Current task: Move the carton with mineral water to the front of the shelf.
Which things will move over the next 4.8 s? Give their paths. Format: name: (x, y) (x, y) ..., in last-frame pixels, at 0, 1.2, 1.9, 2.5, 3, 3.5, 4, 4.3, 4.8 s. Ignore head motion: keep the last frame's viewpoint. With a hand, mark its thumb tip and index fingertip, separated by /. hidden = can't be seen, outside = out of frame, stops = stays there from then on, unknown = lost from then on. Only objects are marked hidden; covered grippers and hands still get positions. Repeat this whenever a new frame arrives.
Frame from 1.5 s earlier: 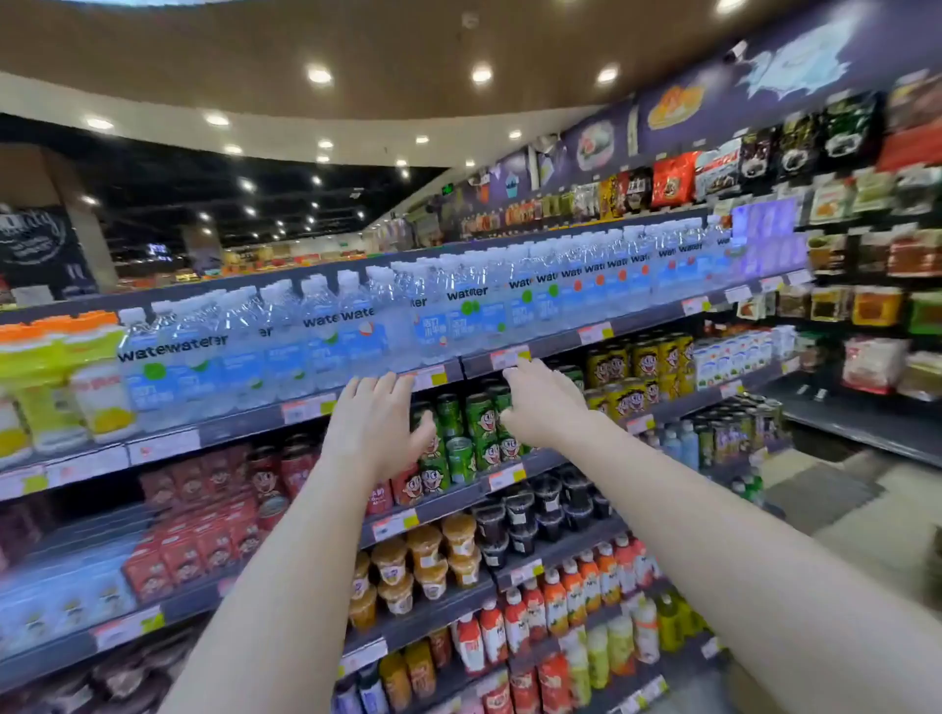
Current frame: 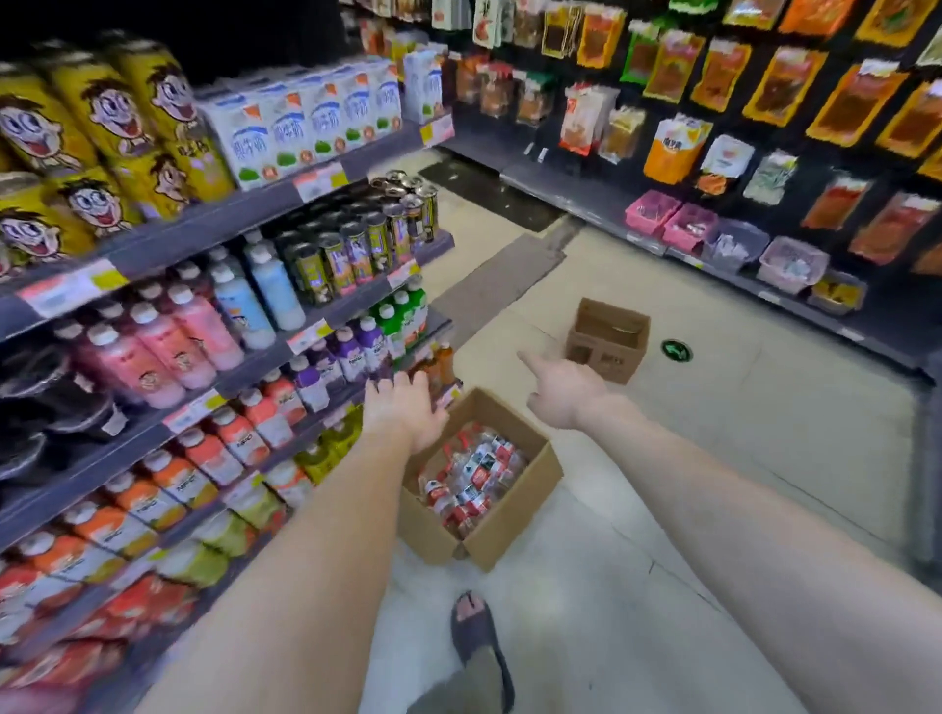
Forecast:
open cardboard carton of water bottles: (478, 478) (478, 478) (476, 471) (477, 470) (468, 466) (456, 489) (433, 542) (428, 626) outside
left hand: (444, 405)/(419, 378) (424, 483)/(393, 477) (415, 499)/(390, 485) (415, 503)/(390, 486) (407, 506)/(379, 484) (376, 534)/(338, 509) (335, 624)/(282, 596) outside outside
right hand: (534, 392)/(521, 345) (496, 413)/(490, 391) (506, 418)/(492, 393) (508, 417)/(493, 392) (509, 416)/(492, 389) (498, 419)/(476, 384) (489, 451)/(461, 411) (474, 504)/(433, 457) outside/(239, 694)

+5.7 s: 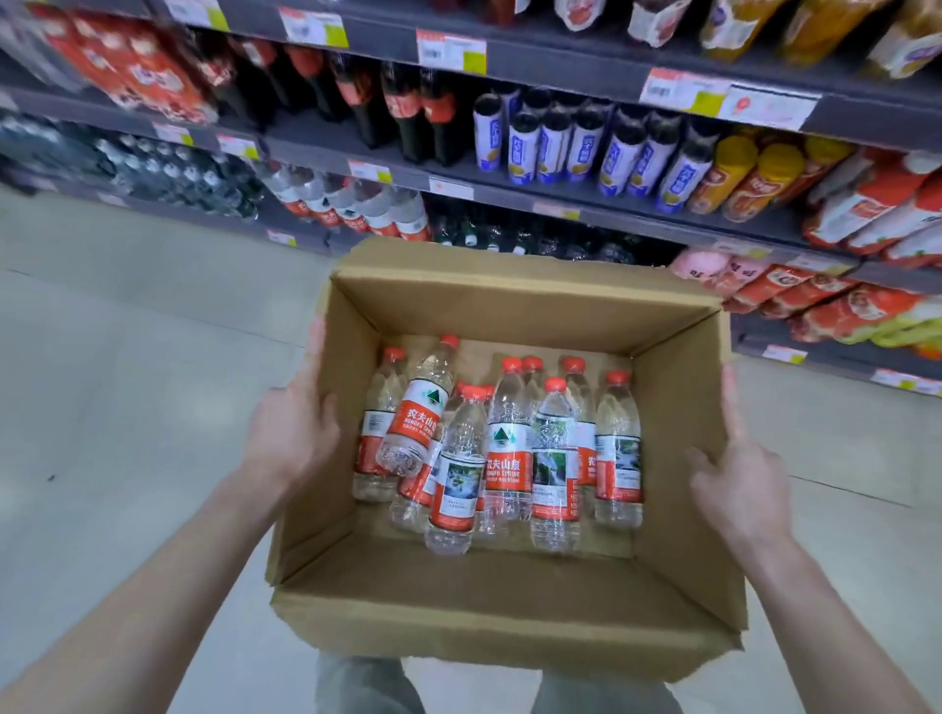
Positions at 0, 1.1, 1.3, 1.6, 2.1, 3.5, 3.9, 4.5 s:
open cardboard carton of water bottles: (512, 456) (348, 355) (353, 365) (364, 372) (374, 356) (382, 351) (388, 357) (396, 354)
left hand: (330, 398)/(312, 308) (247, 322)/(234, 268) (266, 332)/(257, 285) (286, 339)/(280, 299) (300, 321)/(296, 282) (306, 321)/(295, 296) (303, 337)/(294, 343) (313, 330)/(305, 336)
right hand: (694, 458)/(733, 365) (443, 371)/(460, 319) (438, 382)/(454, 336) (440, 383)/(450, 341) (446, 361)/(455, 321) (448, 366)/(461, 333) (452, 380)/(454, 384) (461, 382)/(461, 385)

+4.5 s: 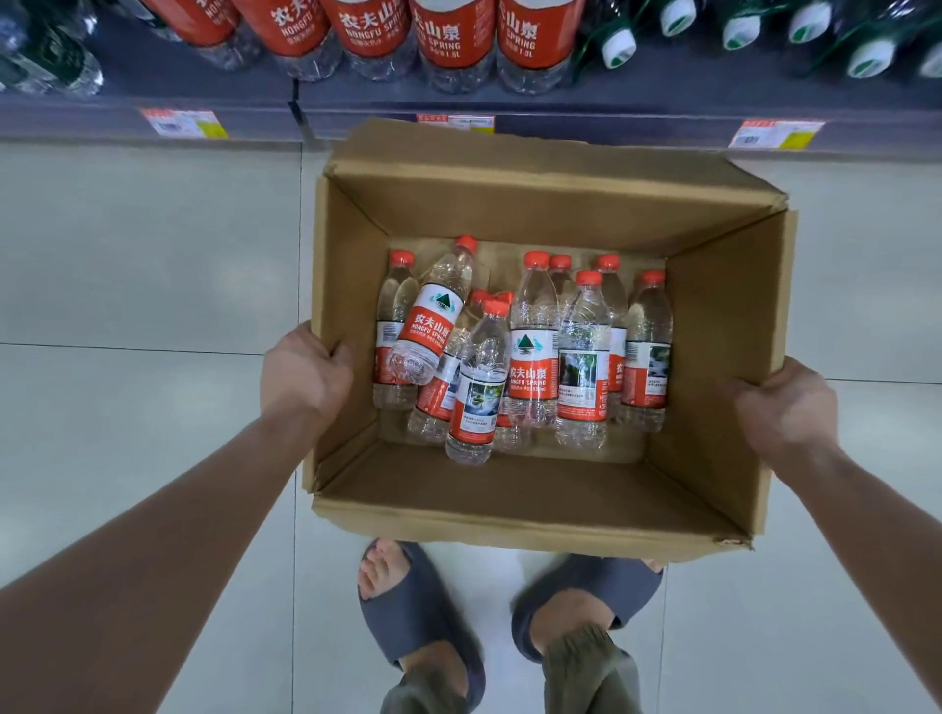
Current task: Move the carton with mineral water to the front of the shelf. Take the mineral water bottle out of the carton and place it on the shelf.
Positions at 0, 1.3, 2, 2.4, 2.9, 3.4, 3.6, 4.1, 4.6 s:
red-capped water bottle with green picture label: (583, 364) (583, 364) (593, 368) (624, 360) hidden hidden hidden hidden hidden
red-capped water bottle with red and white logo label: (533, 342) (533, 342) (549, 344) (578, 334) hidden hidden hidden hidden hidden
left hand: (343, 336)/(325, 352) (555, 335)/(520, 272) (570, 337)/(512, 293) (586, 357)/(549, 294) unknown
right hand: (733, 384)/(746, 394) (567, 341)/(604, 278) (564, 333)/(600, 328) (601, 348)/(620, 308) unknown

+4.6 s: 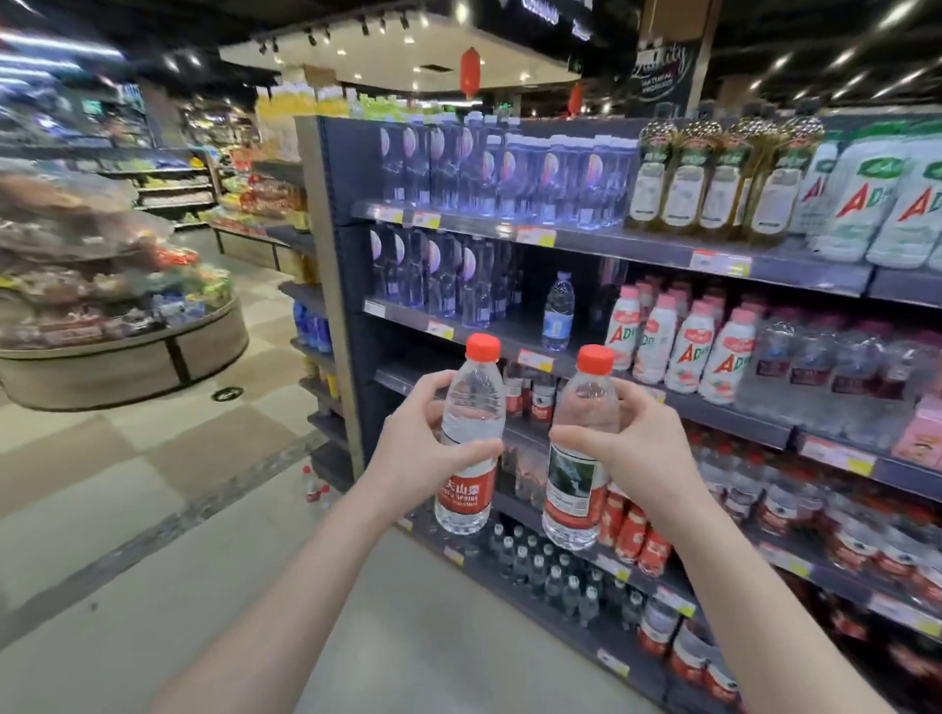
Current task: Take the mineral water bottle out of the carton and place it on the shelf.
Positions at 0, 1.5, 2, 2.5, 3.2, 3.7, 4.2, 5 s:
red-capped water bottle with green picture label: (581, 449) (330, 314) (352, 358) (369, 366) (391, 347) (403, 344) (415, 336) hidden
red-capped water bottle with red and white logo label: (469, 436) (307, 304) (336, 347) (344, 374) (344, 369) (345, 370) (353, 368) (379, 351)
left hand: (500, 447)/(470, 382) (319, 318)/(318, 292) (346, 353)/(349, 333) (356, 374)/(353, 357) (358, 371)/(353, 352) (358, 373)/(354, 353) (364, 372)/(364, 352) (387, 349)/(385, 331)
right hand: (552, 434)/(574, 392) (334, 319)/(353, 309) (357, 354)/(371, 347) (371, 355)/(382, 350) (394, 337)/(402, 331) (406, 347)/(416, 340) (416, 343)/(427, 335) (382, 356)/(392, 334)

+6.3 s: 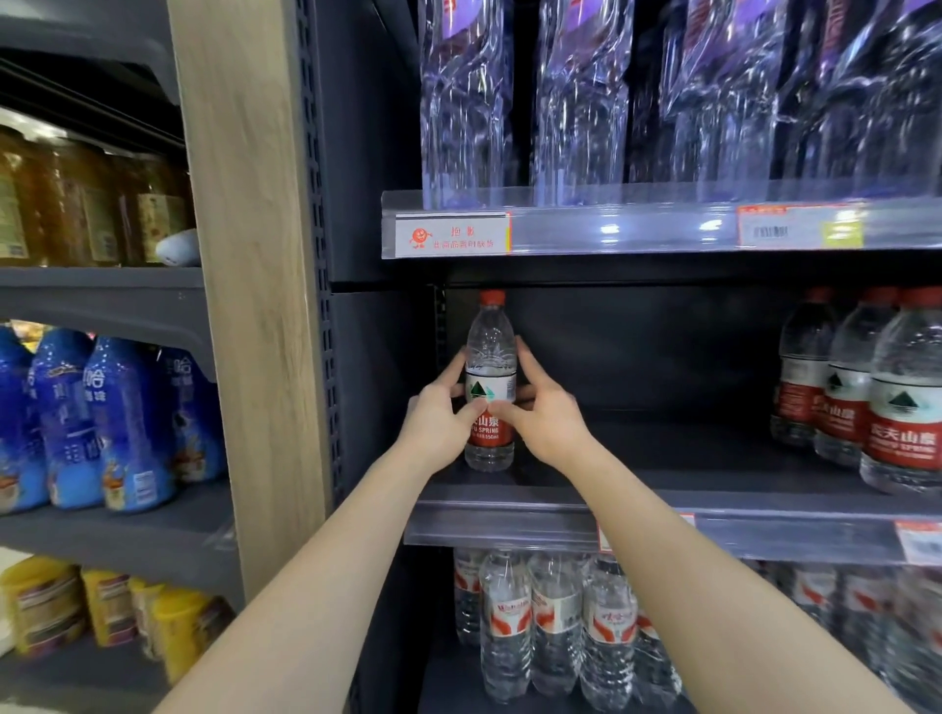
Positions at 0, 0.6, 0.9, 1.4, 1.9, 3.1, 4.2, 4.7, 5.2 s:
left hand: (483, 396)/(461, 342) (493, 402)/(471, 355) (566, 467)/(568, 421) (732, 432)/(705, 376) unknown
right hand: (487, 400)/(514, 331) (504, 423)/(525, 361) (599, 458)/(586, 424) (859, 419)/(814, 382) unknown

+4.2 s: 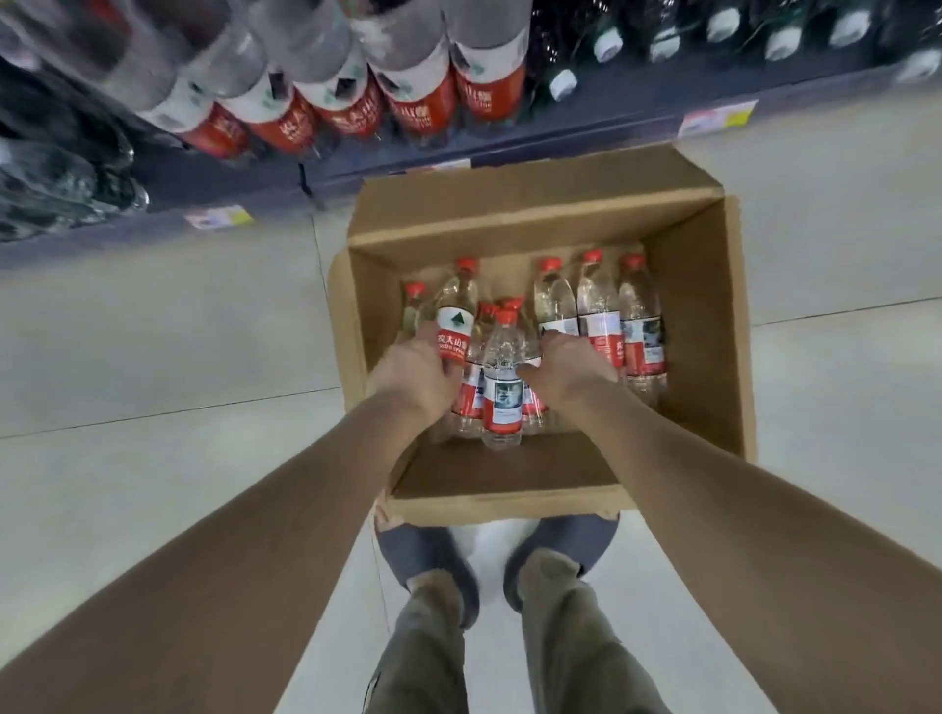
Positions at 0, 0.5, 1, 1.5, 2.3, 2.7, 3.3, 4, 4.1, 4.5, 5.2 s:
red-capped water bottle with red and white logo label: (455, 317) (455, 317) (458, 318) (456, 326) (430, 318) outside hidden hidden hidden hidden hidden
red-capped water bottle with blue picture label: (503, 380) (503, 380) (505, 378) (504, 374) (502, 330) hidden hidden hidden hidden hidden hidden
left hand: (454, 357)/(433, 325) (476, 346)/(428, 317) (468, 344)/(430, 320) (486, 332)/(434, 317) (460, 352)/(419, 296) outside unknown
right hand: (521, 367)/(548, 357) (476, 371)/(533, 347) (483, 376)/(520, 349) (484, 366)/(517, 344) (481, 348)/(505, 308) (123, 485)/(184, 205) unknown

